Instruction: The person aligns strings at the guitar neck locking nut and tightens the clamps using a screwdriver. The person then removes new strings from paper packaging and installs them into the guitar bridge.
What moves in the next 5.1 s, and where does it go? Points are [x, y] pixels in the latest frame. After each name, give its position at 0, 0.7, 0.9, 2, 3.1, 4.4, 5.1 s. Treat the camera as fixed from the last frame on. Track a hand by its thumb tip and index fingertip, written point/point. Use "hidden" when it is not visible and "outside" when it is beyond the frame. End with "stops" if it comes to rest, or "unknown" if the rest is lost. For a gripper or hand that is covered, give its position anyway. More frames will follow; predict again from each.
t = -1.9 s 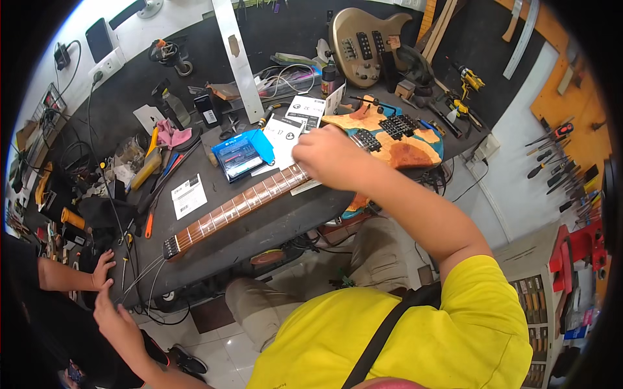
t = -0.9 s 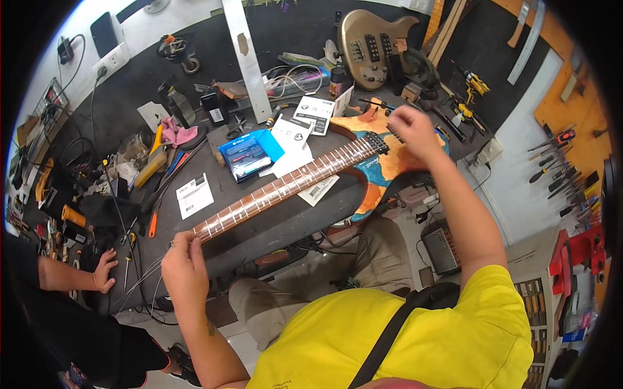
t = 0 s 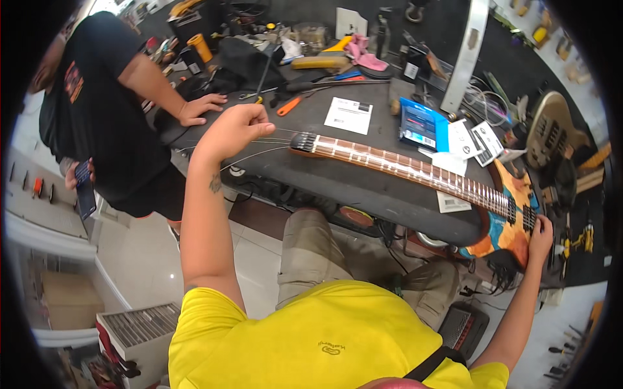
left hand: [273, 126]/[259, 127] [276, 127]/[263, 130] [268, 124]/[259, 126] [283, 211]/[284, 208] [291, 150]/[289, 135] [295, 162]/[289, 139] [295, 161]/[288, 140]
right hand: [539, 218]/[539, 215] [541, 218]/[541, 214] [542, 213]/[543, 207] [278, 152]/[280, 146] [342, 136]/[340, 132] [333, 143]/[330, 139] [332, 146]/[329, 142]

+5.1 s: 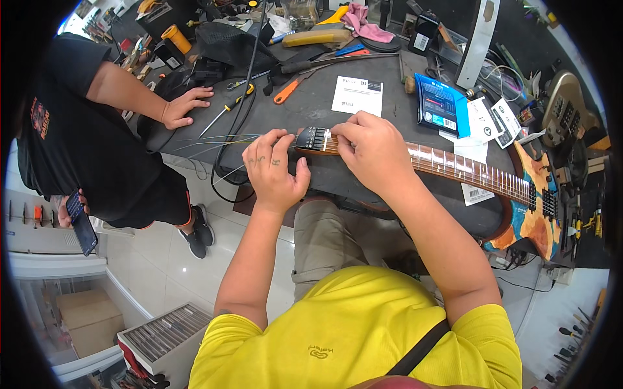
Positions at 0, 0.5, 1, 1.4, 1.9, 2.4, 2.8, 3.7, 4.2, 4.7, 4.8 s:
yellow and black screwdriver: [228, 108] [228, 108] [179, 116] [310, 92] [328, 94] stops
left hand: [301, 156]/[291, 133] [224, 104]/[223, 98] [193, 110]/[201, 97] [287, 91]/[289, 86] [300, 126]/[299, 122] [300, 125]/[295, 121] [299, 127]/[296, 122] [302, 129]/[301, 122] [296, 118]/[296, 114] [292, 125]/[295, 118] [290, 126]/[294, 119]

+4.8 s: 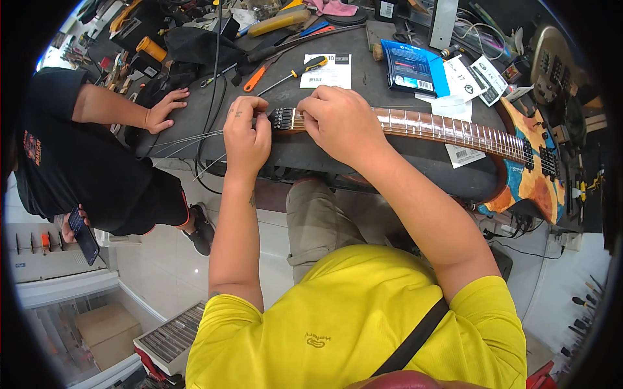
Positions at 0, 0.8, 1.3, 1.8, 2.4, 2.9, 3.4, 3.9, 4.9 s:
thin steel guitar string: hidden [393, 107] [385, 105] [383, 106] [383, 106] [381, 105] [374, 104] [377, 104] [380, 104]
left hand: [261, 110]/[263, 103] [279, 134]/[278, 107] [278, 142]/[275, 109] [282, 145]/[276, 112] [284, 145]/[277, 113] [283, 145]/[274, 113] [282, 144]/[276, 111] [278, 140]/[276, 109] [280, 138]/[277, 108]
right hand: [308, 113]/[312, 112] [312, 119]/[313, 115] [312, 125]/[313, 118] [320, 133]/[310, 118] [321, 139]/[308, 119] [319, 136]/[306, 118] [318, 133]/[305, 116] [314, 125]/[310, 118] [313, 122]/[308, 114]

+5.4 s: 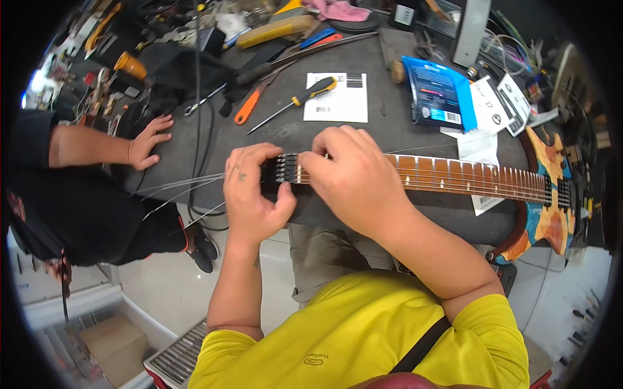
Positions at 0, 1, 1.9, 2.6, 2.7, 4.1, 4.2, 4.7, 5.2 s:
thin steel guitar string: [409, 150] [407, 151] [407, 151] [411, 150] [411, 150] [415, 153] [418, 154] [424, 154] [419, 155]
left hand: [279, 181]/[276, 149] [286, 181]/[279, 149] [286, 182]/[278, 149] [285, 180]/[279, 151] [284, 181]/[278, 152] [303, 155]/[306, 147] [304, 156]/[307, 147] [313, 155]/[315, 152] [254, 160]/[243, 124]
right hand: [317, 171]/[318, 167] [324, 167]/[321, 158] [325, 168]/[320, 158] [318, 169]/[323, 164] [316, 170]/[321, 166] [332, 144]/[322, 140] stops

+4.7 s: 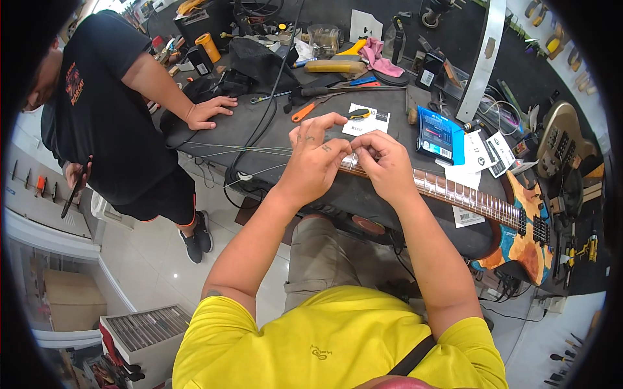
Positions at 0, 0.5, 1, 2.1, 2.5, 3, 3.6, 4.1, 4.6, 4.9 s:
thin steel guitar string: [419, 167] [415, 168] [415, 168] [411, 166] [412, 166] [412, 165] [408, 162] [407, 160] stops
left hand: [343, 153]/[346, 150] [300, 147]/[303, 118] [319, 163]/[319, 145] [322, 167]/[318, 148] [318, 168]/[317, 147] [315, 173]/[316, 150] [317, 178]/[316, 151] stops
right hand: [359, 150]/[353, 144] [357, 150]/[352, 146] [357, 156]/[353, 149] [353, 160]/[349, 152] [351, 163]/[349, 154] [350, 165]/[348, 158] [351, 172]/[346, 157] stops

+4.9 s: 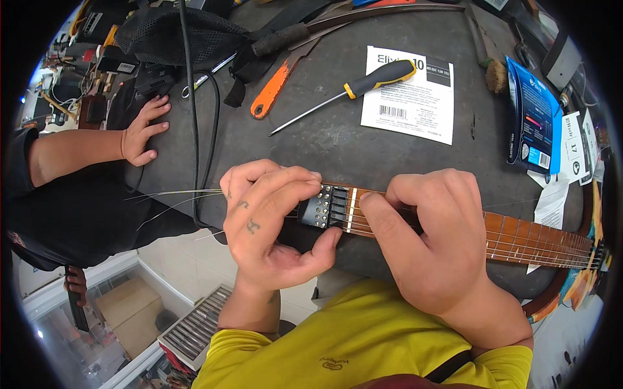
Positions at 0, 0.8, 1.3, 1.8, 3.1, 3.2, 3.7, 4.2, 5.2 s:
thin steel guitar string: [496, 203] [497, 203] [497, 203] [495, 204] [490, 219] [493, 220] [493, 220] [493, 219] [500, 227]
left hand: [325, 225]/[311, 180] [329, 226]/[315, 185] [329, 225]/[314, 184] [328, 226]/[314, 185] [334, 208]/[320, 175] [335, 207]/[319, 174] [336, 206]/[318, 168] [334, 208]/[316, 163] [335, 205]/[316, 163]
right hand: [382, 221]/[373, 200] [383, 220]/[371, 200] [384, 221]/[372, 200] [382, 222]/[369, 199] [387, 192]/[373, 178] [387, 189]/[373, 178] [381, 182]/[380, 178] [379, 182]/[378, 181] [384, 186]/[387, 181]

